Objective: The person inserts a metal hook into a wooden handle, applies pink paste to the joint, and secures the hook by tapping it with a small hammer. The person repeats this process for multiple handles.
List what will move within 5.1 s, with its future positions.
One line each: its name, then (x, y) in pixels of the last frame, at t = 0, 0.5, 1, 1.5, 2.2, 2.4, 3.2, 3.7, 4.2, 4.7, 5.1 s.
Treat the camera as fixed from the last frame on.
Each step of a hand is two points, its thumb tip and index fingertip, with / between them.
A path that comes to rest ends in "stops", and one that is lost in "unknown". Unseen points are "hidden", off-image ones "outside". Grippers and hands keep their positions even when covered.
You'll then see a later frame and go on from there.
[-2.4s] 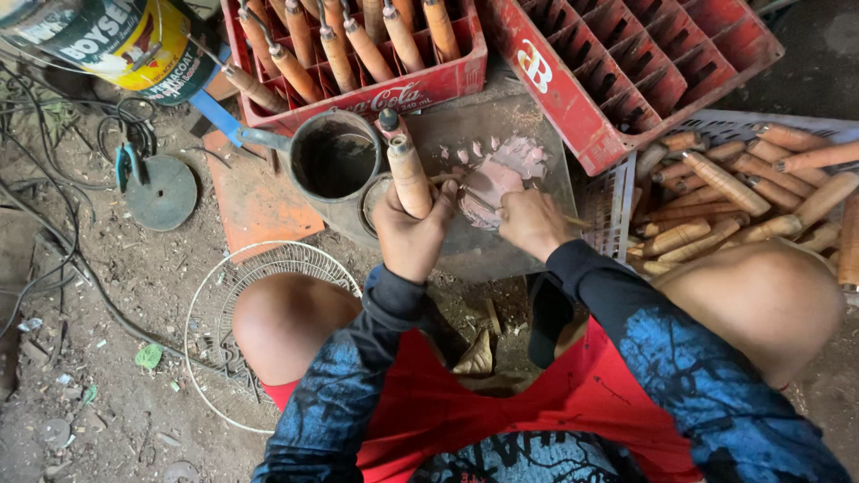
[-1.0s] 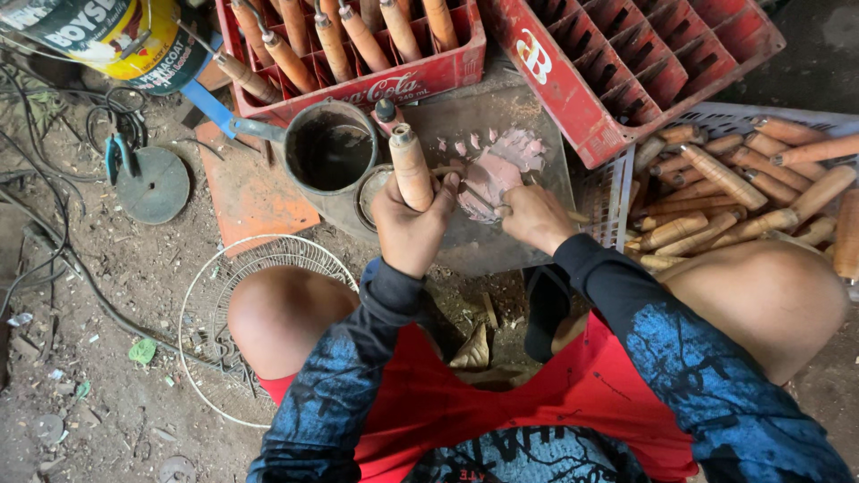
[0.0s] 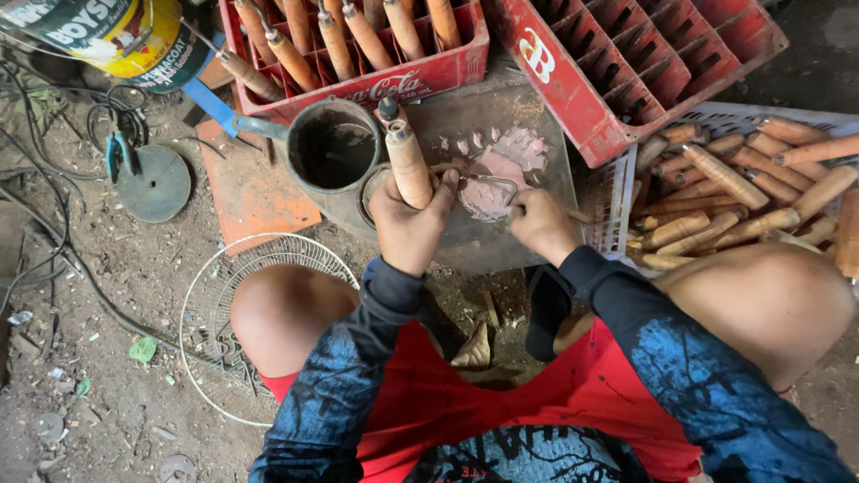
wooden handle with metal ferrule: (411, 169) (410, 172) (412, 169) (414, 169) (412, 168) (413, 167) (410, 166) (407, 167) (404, 168) (413, 173) (462, 192)
bent metal hook: (505, 181) (494, 203) (503, 185) (497, 196) (493, 201) (493, 200) (496, 202) (489, 205) (485, 207) (511, 163) (559, 115)
left hand: (454, 176)/(442, 185) (455, 178)/(449, 177) (455, 178)/(447, 177) (458, 177)/(446, 183) (457, 176)/(452, 170) (457, 176)/(450, 172) (453, 175)/(443, 180) (450, 176)/(443, 176) (448, 175)/(436, 183) (458, 182)/(449, 176) (485, 203)/(460, 197)
right hand: (513, 209)/(512, 208) (492, 222)/(500, 233) (512, 199)/(516, 206) (500, 214)/(508, 221) (499, 215)/(512, 230) (504, 208)/(519, 219) (515, 203)/(515, 201) (506, 202)/(512, 205) (501, 199)/(507, 204) (535, 166)/(537, 161) (602, 143)/(608, 125)

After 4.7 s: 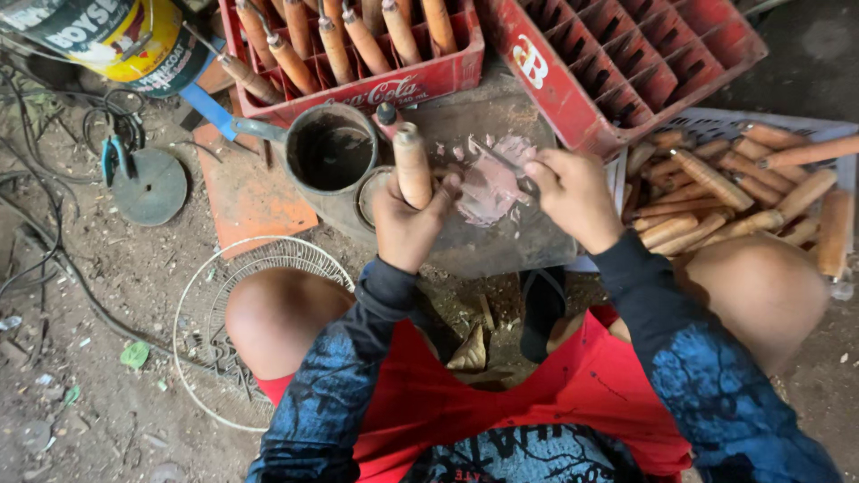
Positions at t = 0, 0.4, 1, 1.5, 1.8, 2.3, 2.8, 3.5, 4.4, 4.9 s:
wooden handle with metal ferrule: (412, 170) (460, 189) (474, 201) (471, 204) (472, 205) (460, 200) (453, 185) (441, 196) (437, 195) (442, 204)
bent metal hook: (507, 162) (554, 114) (556, 132) (559, 147) (561, 163) (558, 171) (539, 180) (533, 188) (518, 204) (515, 216)
left hand: (456, 180)/(447, 174) (482, 201)/(458, 195) (491, 210)/(466, 199) (478, 215)/(463, 196) (475, 212)/(461, 196) (452, 206)/(452, 177) (453, 199)/(452, 154) (444, 209)/(444, 179) (433, 194)/(431, 175) (434, 207)/(440, 185)
right hand: (531, 165)/(533, 161) (595, 141)/(600, 124) (597, 147)/(606, 135) (605, 159)/(614, 145) (616, 168)/(603, 154) (610, 183)/(604, 170) (572, 198)/(579, 192) (559, 208)/(561, 206) (523, 237)/(527, 241) (526, 238)/(527, 238)

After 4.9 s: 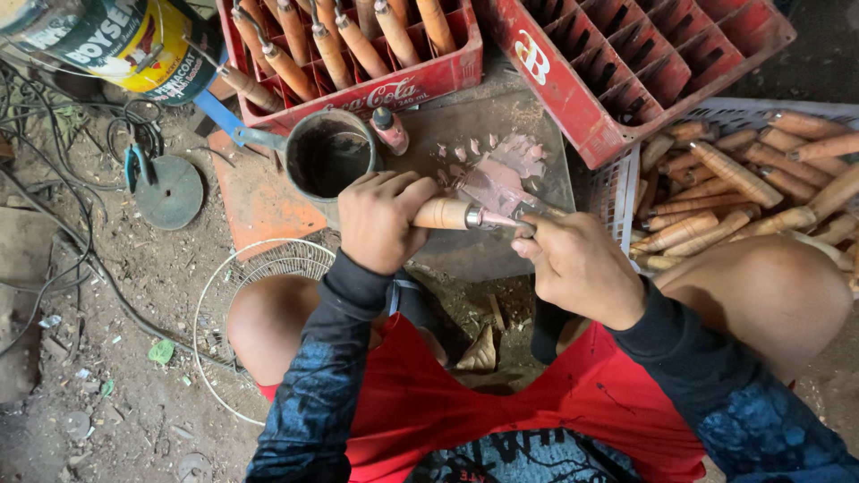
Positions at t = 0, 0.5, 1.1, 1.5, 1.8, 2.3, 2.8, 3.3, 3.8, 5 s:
wooden handle with metal ferrule: (434, 213) (440, 201) (452, 244) (455, 241) (454, 231) (449, 224) (456, 209) (447, 208) (433, 209) (424, 195)
bent metal hook: (510, 223) (511, 212) (518, 231) (515, 233) (512, 230) (496, 220) (498, 210) (494, 226) (481, 234) (515, 194)
left hand: (427, 216)/(430, 194) (443, 207)/(438, 181) (461, 264)/(459, 238) (461, 254)/(452, 228) (451, 242)/(442, 215) (451, 230)/(440, 211) (450, 225)/(441, 203) (448, 194)/(428, 189) (454, 206)/(425, 188) (425, 176)/(412, 169)
right hand: (522, 246)/(524, 245) (508, 237)/(511, 246) (524, 250)/(534, 249) (517, 250)/(518, 254) (506, 246)/(506, 251) (490, 232)/(493, 239) (492, 227)/(499, 241) (484, 243)/(496, 267) (475, 260)/(492, 271) (532, 231)/(539, 256)

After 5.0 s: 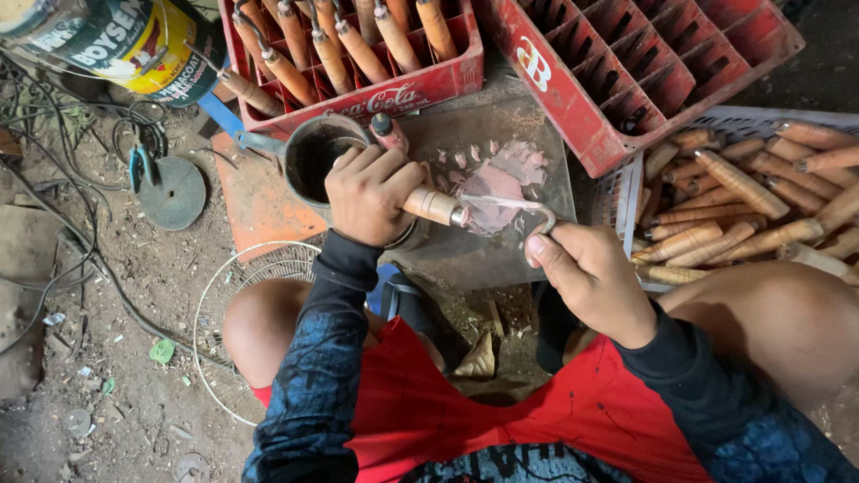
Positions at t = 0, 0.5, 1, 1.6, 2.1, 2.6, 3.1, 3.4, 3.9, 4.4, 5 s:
wooden handle with metal ferrule: (424, 204) (418, 198) (429, 205) (442, 241) (446, 248) (456, 236) (459, 250) (461, 252) (478, 250) (471, 277) (473, 286)
bent metal hook: (517, 204) (515, 213) (517, 226) (511, 248) (503, 256) (506, 240) (503, 247) (503, 248) (524, 236) (502, 273) (501, 272)
left hand: (426, 184)/(412, 177) (420, 184)/(407, 172) (438, 200)/(425, 184) (446, 251)/(448, 237) (443, 257)/(445, 242) (455, 245)/(451, 232) (459, 267)/(454, 258) (462, 269)/(453, 259) (495, 267)/(486, 250) (490, 305)/(491, 294) (486, 313)/(479, 307)
right hand: (533, 242)/(540, 268) (534, 251)/(543, 271) (531, 257)/(542, 270) (518, 270)/(526, 275) (504, 277)/(508, 282) (504, 256)/(506, 264) (504, 264)/(500, 261) (506, 263)/(502, 259) (534, 247)/(537, 239) (511, 287)/(531, 285) (526, 274)/(517, 274)

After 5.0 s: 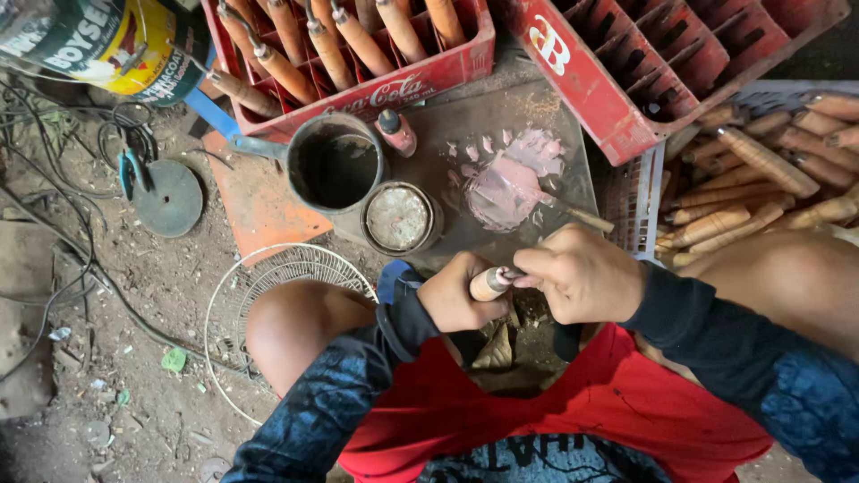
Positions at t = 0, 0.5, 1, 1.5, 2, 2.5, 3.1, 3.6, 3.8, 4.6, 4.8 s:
wooden handle with metal ferrule: (486, 284) (481, 277) (491, 246) (495, 244) (496, 242) (500, 241) (500, 237) (505, 234) (502, 231) (497, 214) (497, 211)
bent metal hook: (518, 274) (516, 250) (489, 196) (492, 192) (495, 188) (496, 184) (490, 179) (487, 176) (482, 174) (494, 168) (495, 168)
left hand: (502, 312)/(494, 306) (506, 290)/(500, 287) (515, 256)/(502, 238) (519, 264)/(517, 229) (521, 261)/(520, 226) (522, 260)/(520, 218) (524, 258)/(518, 214) (525, 255)/(521, 215) (523, 248)/(512, 222) (502, 230)/(490, 183) (502, 226)/(489, 176)
right hand: (545, 274)/(536, 275) (556, 258)/(538, 219) (524, 264)/(511, 221) (506, 261)/(501, 218) (508, 257)/(503, 218) (513, 247)/(511, 213) (517, 236)/(511, 203) (527, 227)/(519, 199) (526, 226)/(519, 198) (540, 226)/(531, 189) (545, 225)/(534, 189)

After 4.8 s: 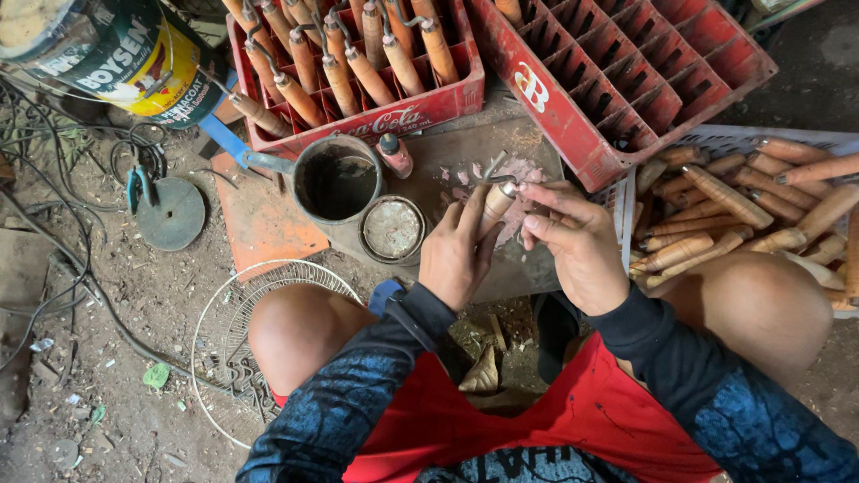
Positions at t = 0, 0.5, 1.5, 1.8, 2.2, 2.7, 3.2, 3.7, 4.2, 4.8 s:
wooden handle with metal ferrule: (491, 213) (492, 208) (498, 216) (497, 217) (499, 217) (493, 214) (479, 212) (467, 200) (462, 204) (468, 208)
bent metal hook: (491, 176) (516, 171) (502, 174) (495, 172) (496, 173) (498, 170) (501, 170) (495, 160) (489, 164) (496, 171)
left hand: (495, 228)/(486, 182) (491, 225)/(483, 169) (502, 236)/(495, 180) (502, 236)/(499, 188) (502, 237)/(498, 188) (492, 239)/(488, 185) (476, 237)/(473, 183) (459, 235)/(459, 176) (456, 235)/(455, 177) (461, 240)/(462, 185)
right hand: (533, 225)/(524, 194) (538, 219)/(527, 192) (552, 203)/(538, 189) (560, 199)/(542, 190) (566, 196)/(547, 184) (574, 193)/(557, 179) (566, 206)/(555, 188) (521, 258)/(499, 245) (534, 278)/(510, 244) (520, 277)/(512, 240)

